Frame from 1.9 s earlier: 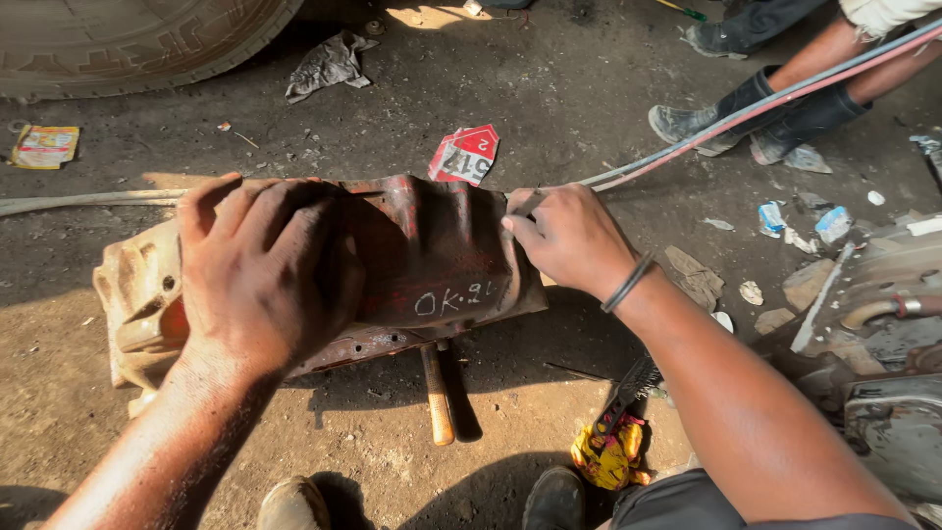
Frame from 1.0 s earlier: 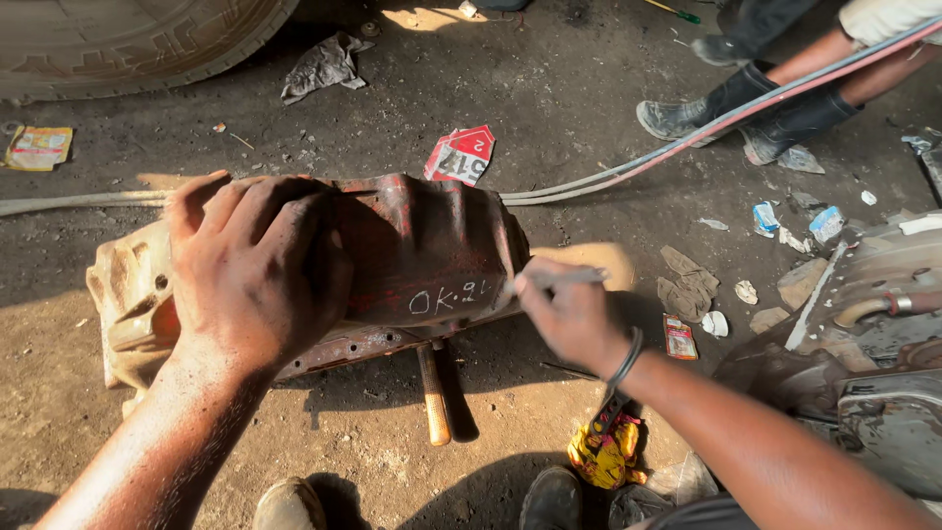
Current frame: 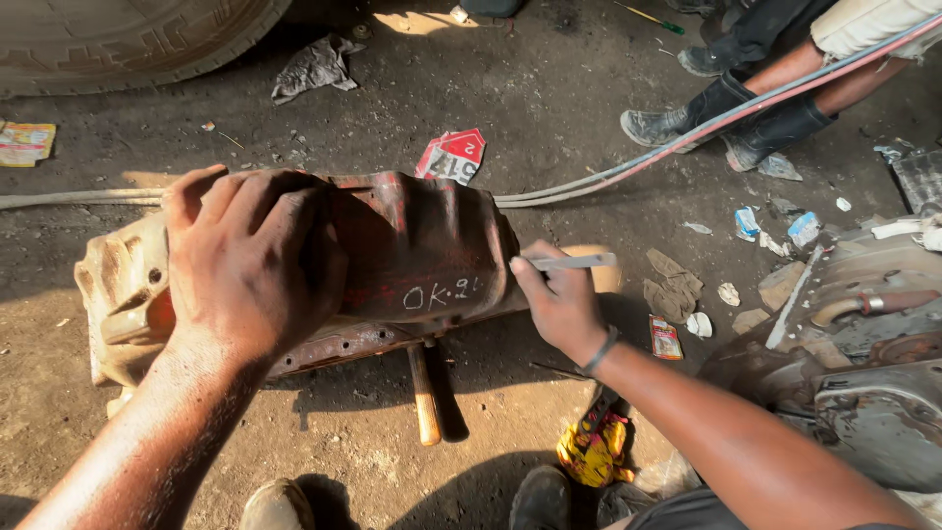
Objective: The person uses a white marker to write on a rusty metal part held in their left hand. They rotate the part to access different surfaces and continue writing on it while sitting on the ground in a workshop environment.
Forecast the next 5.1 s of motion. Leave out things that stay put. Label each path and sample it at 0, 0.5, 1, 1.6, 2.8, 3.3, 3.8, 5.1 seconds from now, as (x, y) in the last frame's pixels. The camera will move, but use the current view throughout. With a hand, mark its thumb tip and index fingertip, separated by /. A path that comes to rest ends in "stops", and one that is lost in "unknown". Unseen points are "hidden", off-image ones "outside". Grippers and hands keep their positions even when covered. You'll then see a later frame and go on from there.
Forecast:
rusty red metal oil pan: (306, 274) (314, 261) (326, 265) (316, 267) (309, 269) (310, 268) (310, 264) (317, 259)
thin silver-white blade (marker): (562, 262) (556, 253) (553, 256) (541, 269) (540, 261) (546, 263) (512, 264) (523, 210)
right hand: (515, 257)/(517, 266) (514, 249)/(517, 272) (509, 250)/(508, 272) (501, 257)/(502, 272) (501, 253)/(497, 276) (500, 260)/(496, 281) (471, 261)/(466, 273) (490, 204)/(502, 209)

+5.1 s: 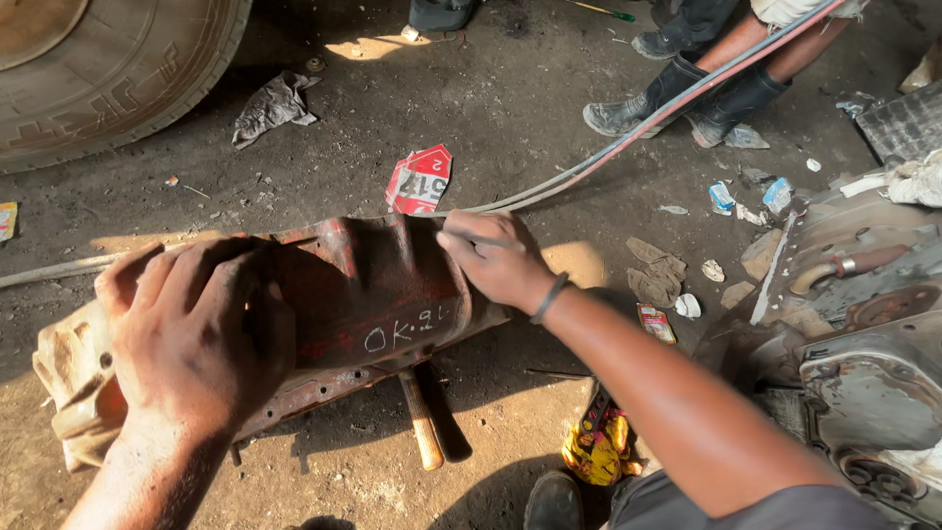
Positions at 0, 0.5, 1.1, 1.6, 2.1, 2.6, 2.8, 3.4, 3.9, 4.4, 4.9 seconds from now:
thin silver-white blade (marker): (480, 238) (484, 239) (483, 228) (482, 230) (468, 275) (481, 260) (482, 262) (469, 293) (470, 297) (474, 273) (480, 281)
left hand: (269, 292)/(264, 252) (274, 298)/(267, 260) (268, 296)/(261, 258) (261, 287)/(256, 256) (255, 282)/(249, 267) (252, 282)/(245, 272) (255, 283)/(247, 269) (250, 281)/(242, 272) (249, 280)/(245, 269) (246, 282)/(245, 269) (244, 298)/(247, 271)
right hand: (446, 238)/(460, 240) (452, 253)/(468, 252) (445, 234)/(456, 234) (453, 247)/(468, 253) (423, 280)/(445, 289) (439, 264)/(456, 273) (437, 258)/(462, 269) (433, 267)/(456, 278) (432, 275)/(457, 281) (431, 267)/(450, 276) (431, 273)/(458, 289)

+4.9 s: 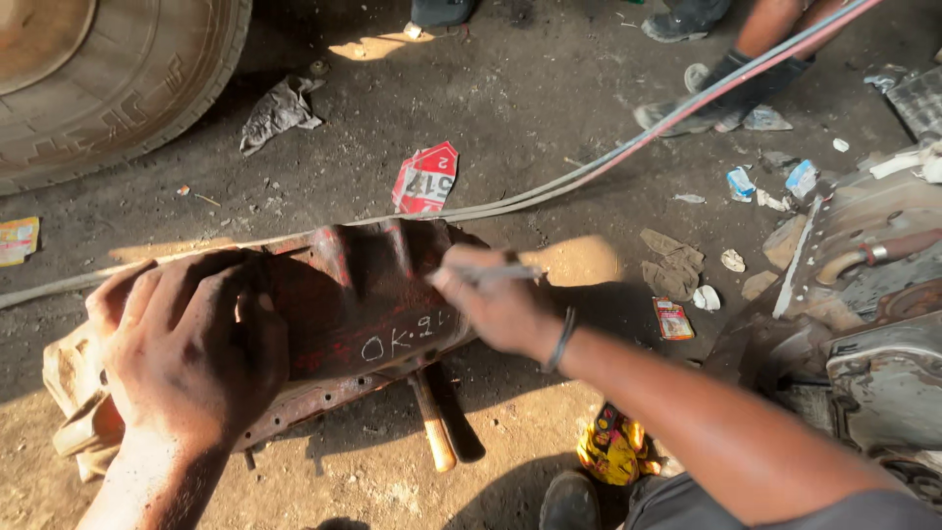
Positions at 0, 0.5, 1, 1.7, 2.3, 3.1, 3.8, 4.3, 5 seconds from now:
thin silver-white blade (marker): (489, 274) (486, 270) (498, 247) (484, 262) (483, 224) (467, 215) (475, 205) (484, 247) (484, 237)
left hand: (252, 300)/(253, 275) (251, 293)/(247, 272) (254, 295)/(246, 265) (261, 292)/(255, 259) (263, 294)/(257, 261) (261, 289)/(254, 260) (269, 296)/(264, 266) (272, 293)/(264, 270) (263, 285)/(261, 262)
right hand: (439, 268)/(467, 282) (448, 272)/(464, 285) (449, 256)/(475, 275) (439, 257)/(454, 263) (438, 230)/(451, 241) (422, 232)/(434, 242) (437, 225)/(437, 226) (441, 260)/(454, 273) (435, 243)/(442, 253)

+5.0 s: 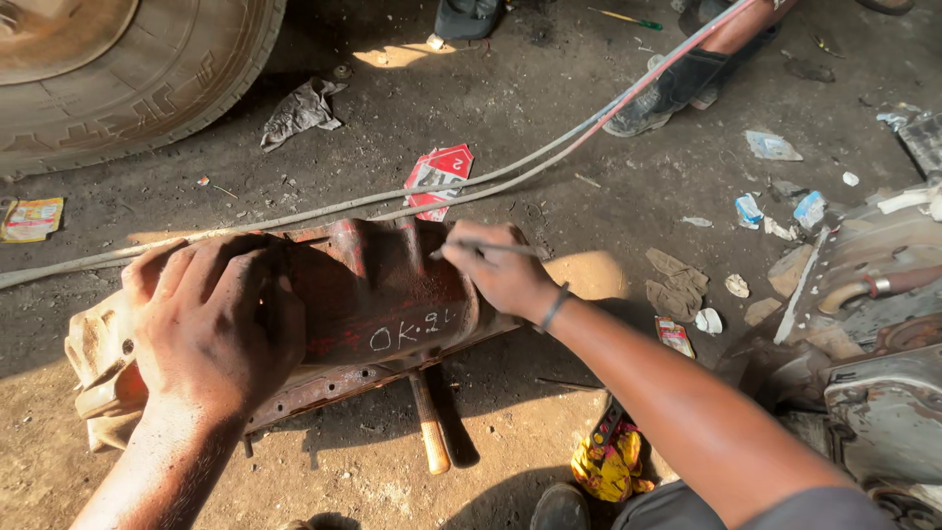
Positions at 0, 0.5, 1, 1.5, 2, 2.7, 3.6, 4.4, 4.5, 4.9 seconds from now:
thin silver-white blade (marker): (489, 247) (478, 257) (490, 266) (489, 255) (491, 238) (486, 270) (495, 271) (502, 236) (487, 232) (488, 252)
left hand: (275, 279)/(276, 256) (276, 281)/(270, 249) (277, 286)/(272, 266) (273, 283)/(269, 267) (272, 285)/(267, 266) (277, 295)/(273, 268) (288, 293)/(283, 270) (299, 294)/(285, 259) stops
right hand: (441, 250)/(447, 260) (442, 260)/(459, 265) (442, 272)/(456, 277) (442, 261)/(455, 268) (449, 248)/(464, 261) (440, 261)/(463, 268) (451, 287)/(462, 291) (462, 241)/(483, 245) (462, 230)/(481, 235) (461, 248)/(477, 250)

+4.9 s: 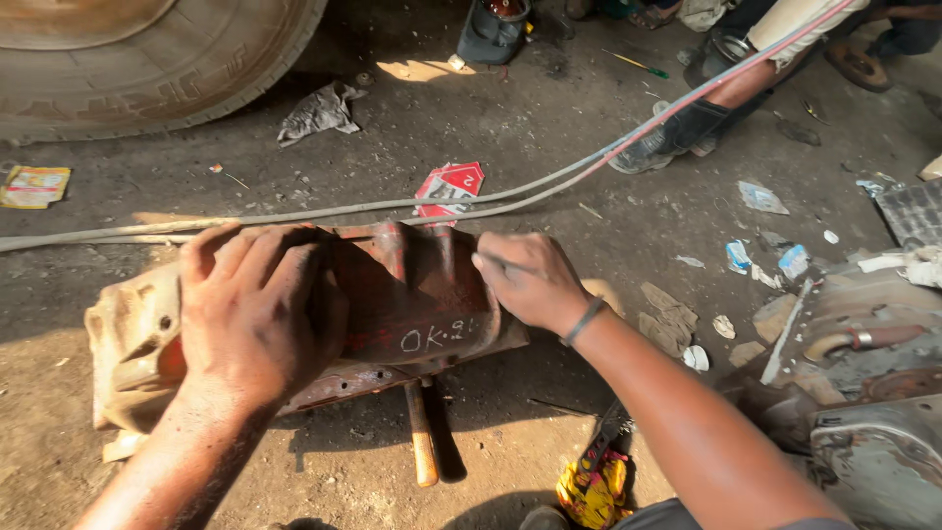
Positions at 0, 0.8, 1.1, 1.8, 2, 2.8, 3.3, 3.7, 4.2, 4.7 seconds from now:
rusty red metal oil pan: (312, 325) (330, 304) (337, 297) (349, 291) (344, 292) (331, 321) (327, 297) (339, 297) (314, 298) (306, 306)
thin silver-white blade (marker): (508, 264) (540, 261) (524, 269) (540, 284) (535, 286) (545, 238) (518, 287) (483, 325) (478, 302) (473, 301)
left hand: (331, 281)/(324, 248) (358, 323)/(344, 249) (381, 347)/(370, 245) (336, 286)/(365, 263) (335, 286)/(363, 259) (375, 346)/(347, 207) (410, 338)/(340, 211) (398, 324)/(363, 292) (383, 321)/(370, 316) (392, 320)/(371, 314)
right hand: (482, 257)/(497, 261) (522, 240)/(507, 228) (512, 246)/(497, 231) (524, 253)/(497, 242) (516, 252)/(492, 242) (526, 213)/(503, 255) (485, 295)/(480, 280) (454, 293)/(457, 288) (445, 287)/(446, 294) (447, 282)/(448, 281)

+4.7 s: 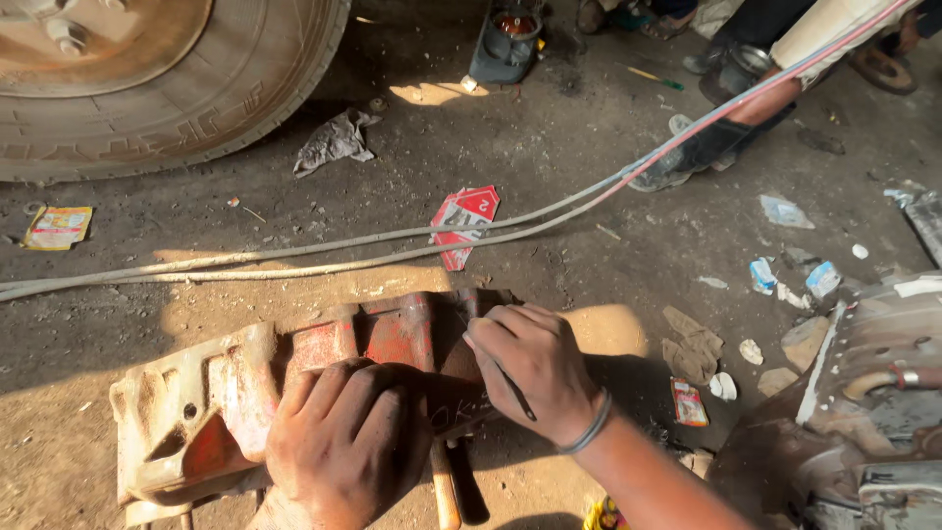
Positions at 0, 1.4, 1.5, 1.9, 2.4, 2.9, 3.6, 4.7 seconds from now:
rusty red metal oil pan: (327, 395) (316, 406) (318, 407) (324, 402) (343, 388) (348, 387) (343, 389) (334, 396)
thin silver-white blade (marker): (502, 377) (490, 411) (491, 389) (524, 374) hidden hidden hidden (508, 372)
right hand: (474, 356)/(475, 354) (465, 368)/(462, 378) (457, 363)/(468, 371) (473, 378)/(485, 388) (493, 505)/(502, 514) outside (511, 526)/(511, 519) (466, 344)/(457, 356)

